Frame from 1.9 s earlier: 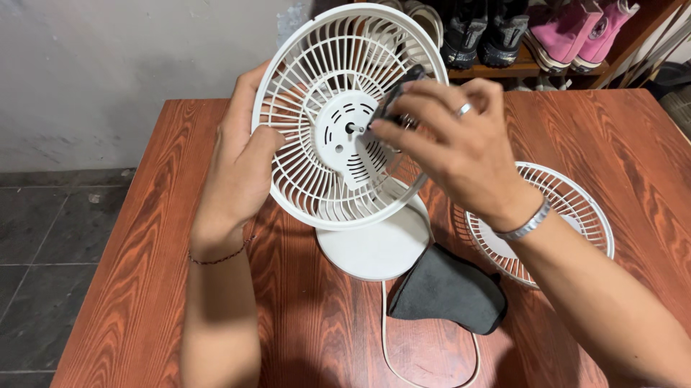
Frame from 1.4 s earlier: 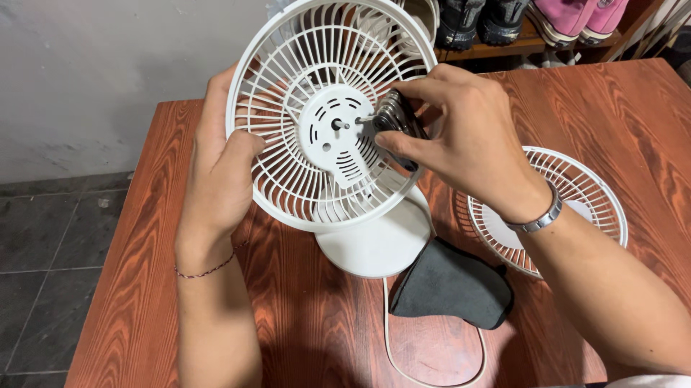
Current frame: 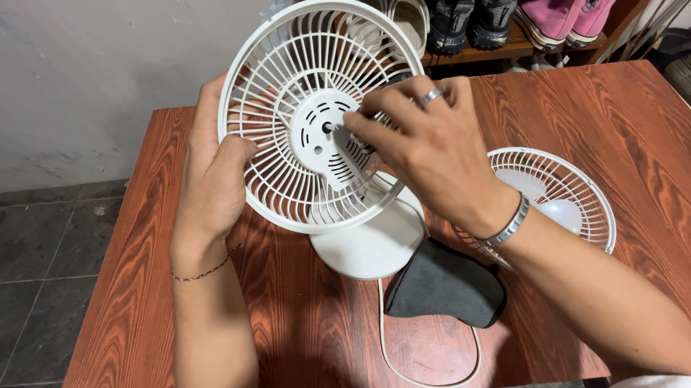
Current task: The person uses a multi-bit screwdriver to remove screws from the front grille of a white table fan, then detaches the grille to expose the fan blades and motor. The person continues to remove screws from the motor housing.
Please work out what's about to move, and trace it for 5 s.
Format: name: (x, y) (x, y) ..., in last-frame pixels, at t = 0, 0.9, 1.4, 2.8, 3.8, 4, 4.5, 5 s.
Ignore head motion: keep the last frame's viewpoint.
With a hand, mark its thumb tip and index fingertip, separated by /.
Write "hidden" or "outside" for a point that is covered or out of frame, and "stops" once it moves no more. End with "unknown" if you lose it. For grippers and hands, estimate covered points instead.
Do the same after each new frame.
white table fan: (328, 140) (340, 132) (340, 132) (339, 139) (337, 138) (337, 138) (351, 132) (350, 142)
black folding multi-tool: (373, 129) (394, 170) (419, 165) (378, 152) (349, 170) (347, 162) (358, 181) (375, 150)
left hand: (249, 140)/(253, 74) (403, 200)/(380, 152) (390, 181)/(382, 158) (271, 125)/(276, 84) (266, 124)/(276, 92) (264, 130)/(266, 91) (279, 124)/(271, 83) (297, 127)/(282, 85)
right hand: (366, 137)/(345, 114) (392, 203)/(386, 141) (409, 212)/(389, 149) (367, 169)/(376, 130) (343, 190)/(341, 147) (341, 178)/(348, 136) (340, 190)/(339, 156) (370, 178)/(364, 138)

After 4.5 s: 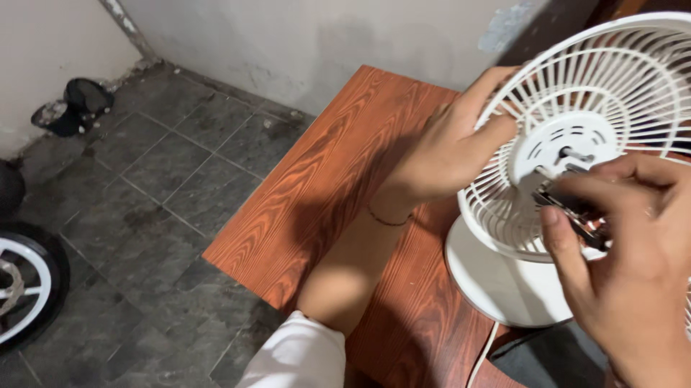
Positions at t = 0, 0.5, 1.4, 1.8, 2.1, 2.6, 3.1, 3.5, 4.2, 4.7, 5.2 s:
white table fan: (566, 160) (550, 169) (549, 156) (575, 155) (575, 155) (573, 173) (560, 170) (557, 175) stops
black folding multi-tool: (574, 213) (583, 190) (580, 183) (577, 183) (585, 195) (561, 179) (551, 182) (551, 182) (532, 203) (524, 190) (537, 170)
left hand: (509, 119)/(521, 77) (517, 130)/(521, 84) (499, 111)/(521, 71) (520, 170)/(629, 111) (552, 197)/(680, 150) (571, 208)/(590, 158) (572, 203)/(574, 141) (506, 205)/(555, 171) (541, 235)/(553, 194) (531, 228)/(536, 183) (537, 208)/(565, 184)
right hand: (543, 211)/(570, 179) (557, 214)/(575, 172) (579, 217)/(584, 170) (596, 203)/(610, 161) (597, 200)/(649, 176) outside (655, 179)/outside (683, 171)/outside (682, 172)/outside stops

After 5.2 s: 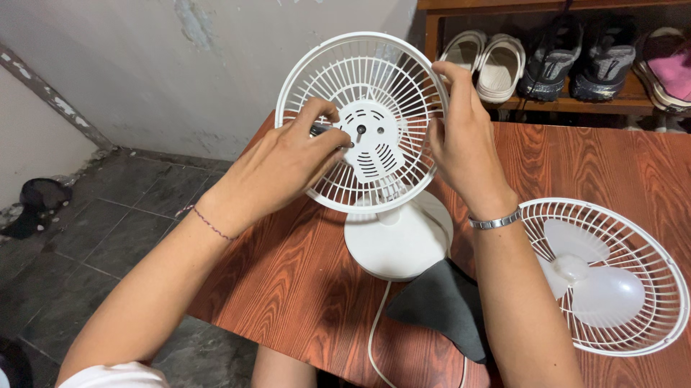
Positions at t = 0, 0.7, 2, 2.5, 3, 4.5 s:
white table fan: (365, 141) (363, 140) (356, 148) (381, 141) (385, 183) (372, 229)
black folding multi-tool: (322, 131) (333, 148) (471, 121) (485, 187) (493, 374) (422, 378)
left hand: (337, 160)/(344, 137) (350, 162)/(316, 138) (262, 141)/(248, 121) (405, 226)/(395, 200) (404, 268)/(396, 244) (400, 357)/(407, 347)
right hand: (434, 115)/(439, 65) (434, 116)/(439, 66) (486, 89)/(466, 93) (496, 159)/(476, 147) (503, 349)/(482, 347) outside

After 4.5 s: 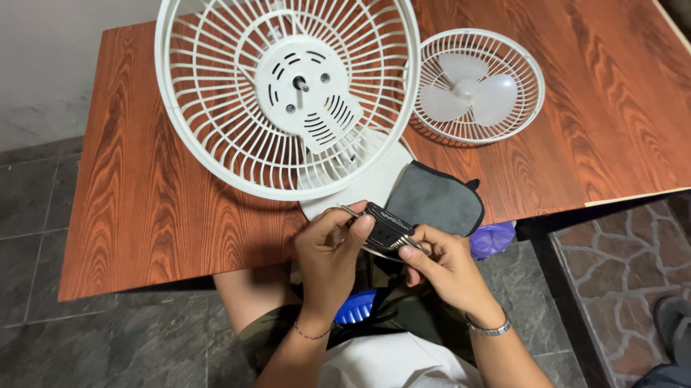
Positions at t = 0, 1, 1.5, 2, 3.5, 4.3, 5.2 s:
white table fan: (304, 99) (304, 99) (304, 99) (302, 114) (299, 117) stops
black folding multi-tool: (387, 230) (440, 208) (423, 118) (378, 105) (325, 108) (332, 99) (315, 118)
left hand: (366, 219)/(368, 212) (410, 222)/(412, 188) (254, 198)/(233, 177) (272, 193)/(192, 156) (269, 196)/(192, 160) stops
right hand: (400, 248)/(401, 253) (478, 210)/(466, 205) (419, 146)/(446, 116) (382, 136)/(393, 92) (314, 143)/(334, 61) (377, 100)/(334, 52) (366, 124)/(313, 82)

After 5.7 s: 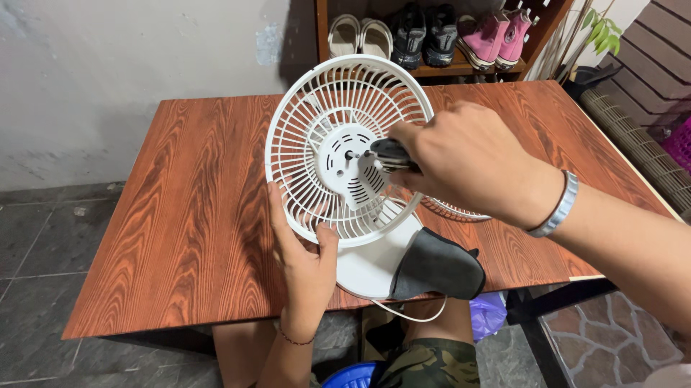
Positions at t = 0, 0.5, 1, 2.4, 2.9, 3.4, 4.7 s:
black folding multi-tool: (393, 155) (410, 147) (399, 151) (382, 148) (372, 154) (380, 153) hidden
right hand: (399, 177)/(411, 144) (414, 167)/(420, 131) (398, 165)/(408, 135) (393, 165)/(404, 135) (396, 156)/(393, 135) (394, 162)/(402, 139) (401, 169)/(413, 156)

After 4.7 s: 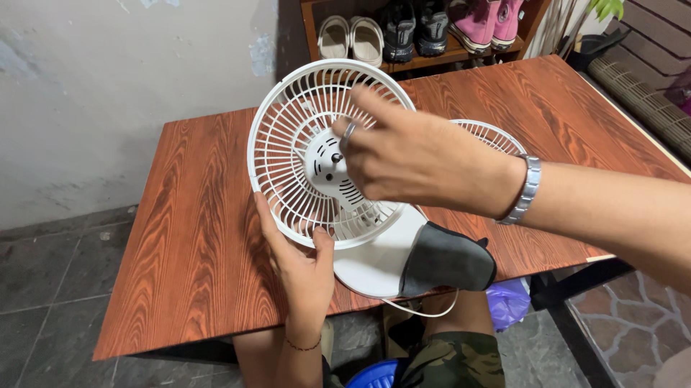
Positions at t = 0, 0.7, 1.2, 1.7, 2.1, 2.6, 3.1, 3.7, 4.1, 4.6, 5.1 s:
white table fan: (333, 170) (336, 171) (342, 164) (342, 164) (342, 164) (342, 164) (342, 164) (342, 164) (342, 164) (347, 168) (331, 150)
black folding multi-tool: hidden hidden (449, 169) (431, 256) (400, 272) (385, 251) (427, 176) (399, 160) (426, 151) (394, 140) (376, 129)
left hand: (320, 233)/(256, 195) (321, 233)/(257, 196) (327, 228)/(243, 206) (402, 270)/(373, 235) (393, 269)/(395, 258) (368, 258)/(372, 247) (356, 235)/(346, 196) (388, 186)/(379, 152) (255, 156)/(252, 136) (263, 178)/(273, 165) (195, 145)/(241, 83)
right hand: (387, 165)/(398, 151) (389, 164)/(408, 149) (454, 184)/(452, 149) (439, 266)/(431, 253) (418, 289)/(407, 281) (415, 265)/(394, 242) (448, 169)/(444, 140) (402, 188)/(389, 154) (404, 166)/(416, 121) (375, 152)/(382, 122) (368, 147)/(368, 114)

